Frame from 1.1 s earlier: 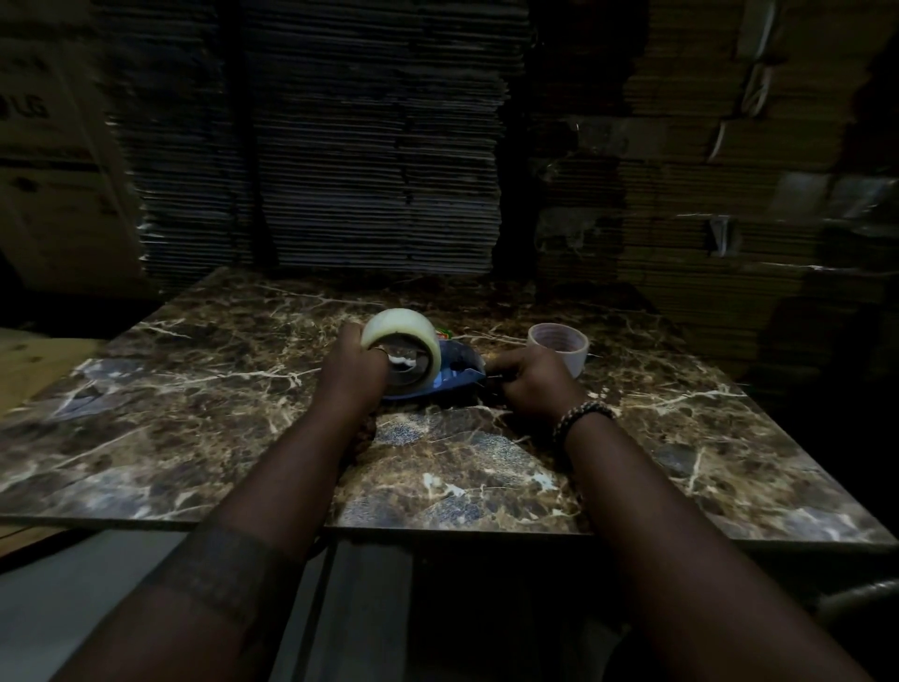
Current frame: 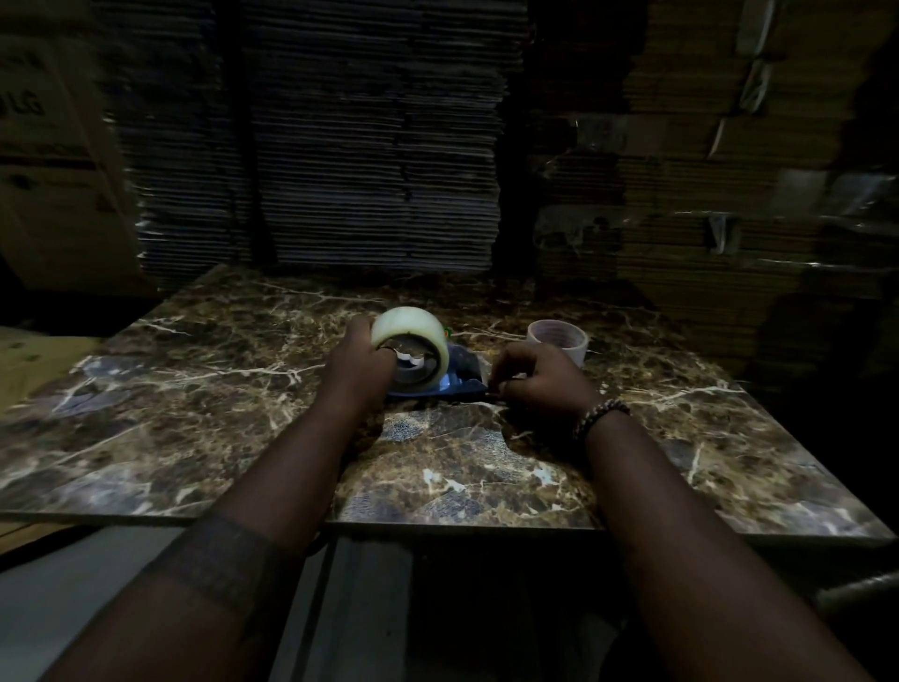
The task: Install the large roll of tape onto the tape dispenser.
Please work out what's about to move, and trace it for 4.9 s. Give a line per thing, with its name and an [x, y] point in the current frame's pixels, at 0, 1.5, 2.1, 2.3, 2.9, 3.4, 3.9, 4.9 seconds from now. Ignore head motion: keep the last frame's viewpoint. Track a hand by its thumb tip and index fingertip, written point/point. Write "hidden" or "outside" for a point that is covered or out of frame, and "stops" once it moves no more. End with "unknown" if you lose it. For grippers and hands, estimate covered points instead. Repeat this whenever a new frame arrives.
large roll of clear tape: [410, 349] [407, 348] [407, 348] [407, 348] [408, 350] [416, 349] [416, 350] [424, 366]
blue tape dispenser: [451, 380] [449, 380] [447, 382] [448, 381] [448, 382] [452, 383] [453, 384] [435, 401]
left hand: [390, 354]/[380, 339] [386, 351]/[376, 339] [384, 350]/[377, 335] [386, 352]/[378, 338] [399, 351]/[381, 325] [406, 358]/[397, 310] [403, 357]/[397, 310] [366, 312]/[378, 318]
right hand: [504, 389]/[496, 385] [496, 377]/[490, 377] [498, 401]/[489, 394] [501, 401]/[499, 400] [506, 379]/[498, 380] [474, 403]/[480, 330] [479, 396]/[482, 331] [476, 381]/[460, 362]

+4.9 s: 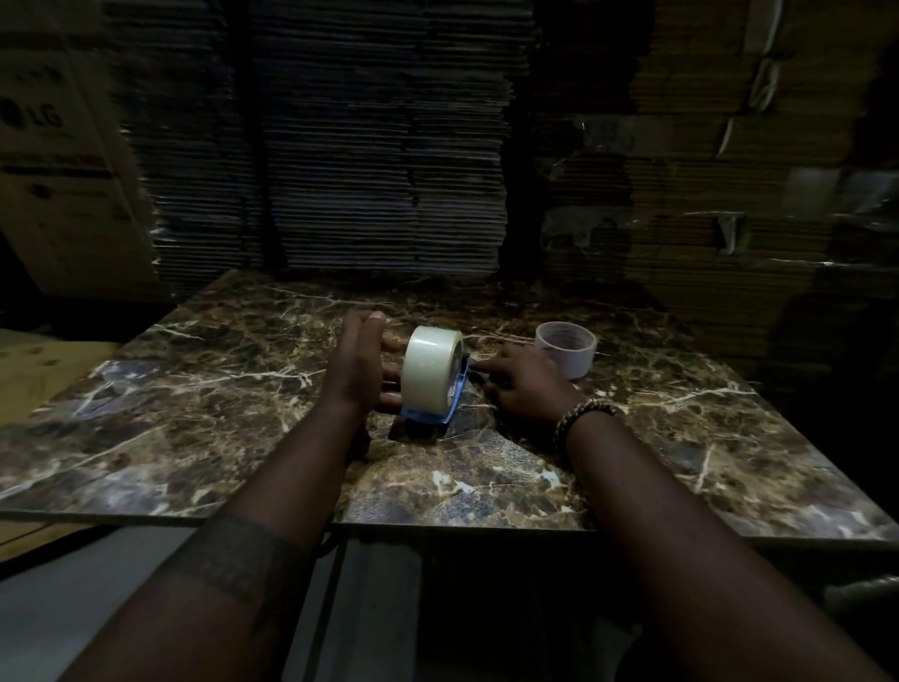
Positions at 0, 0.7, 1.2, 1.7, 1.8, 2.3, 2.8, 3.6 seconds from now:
blue tape dispenser: [444, 404] [444, 415] [450, 404] [449, 407] [450, 407] [465, 397] [471, 390] [472, 389]
left hand: [375, 316]/[387, 322] [383, 333]/[390, 341] [399, 327]/[417, 357] [397, 325]/[419, 348] [388, 327]/[413, 344] [366, 327]/[393, 342] stops
right hand: [484, 384]/[468, 365] [480, 377]/[461, 359] [486, 383]/[479, 334] [484, 393]/[457, 328] [484, 392]/[459, 330] [491, 406]/[477, 367] [497, 400]/[489, 364] [493, 399]/[487, 345]

